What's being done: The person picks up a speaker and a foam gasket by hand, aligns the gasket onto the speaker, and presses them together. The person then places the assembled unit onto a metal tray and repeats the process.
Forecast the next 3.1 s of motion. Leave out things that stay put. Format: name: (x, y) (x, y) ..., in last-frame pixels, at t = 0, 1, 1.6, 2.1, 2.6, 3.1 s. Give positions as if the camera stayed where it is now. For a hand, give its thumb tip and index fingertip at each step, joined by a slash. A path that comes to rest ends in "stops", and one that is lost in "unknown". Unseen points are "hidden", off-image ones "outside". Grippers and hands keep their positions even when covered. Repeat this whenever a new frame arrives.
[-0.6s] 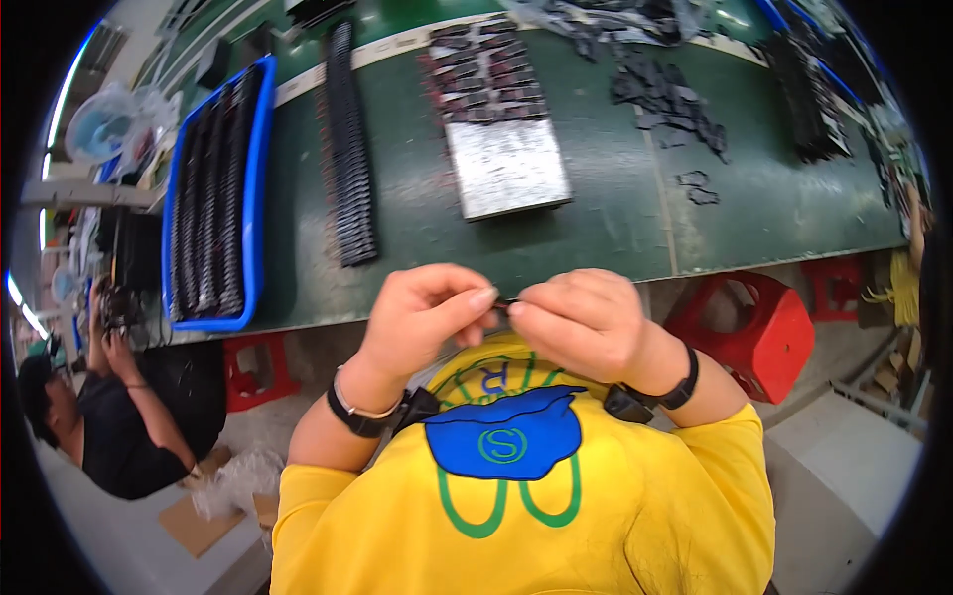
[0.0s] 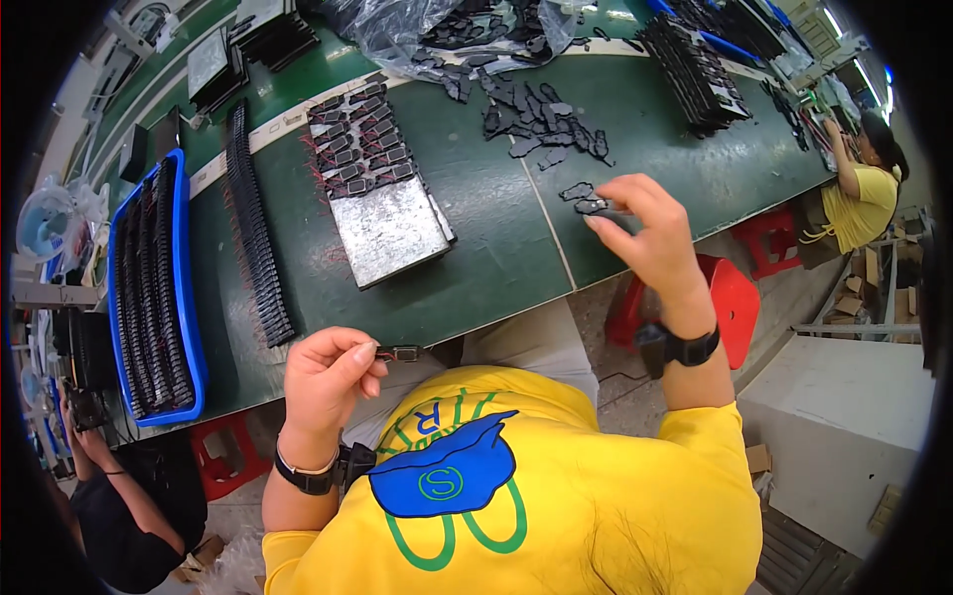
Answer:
small black speaker with wires: (402, 354) (408, 358) (419, 338) (413, 330) (402, 341) (404, 342)
black foam gasket: (591, 205) (595, 224) (597, 230) (445, 337) (380, 353) (380, 352)
left hand: (363, 348)/(371, 343) (368, 351)/(373, 347) (376, 333)/(387, 332) (373, 327)/(382, 324) (375, 333)/(390, 331) (376, 334)/(390, 332)
right hand: (592, 220)/(602, 196) (599, 237)/(610, 210) (614, 240)/(603, 223) (483, 330)/(470, 302) (432, 348)/(413, 330) (431, 348)/(413, 330)

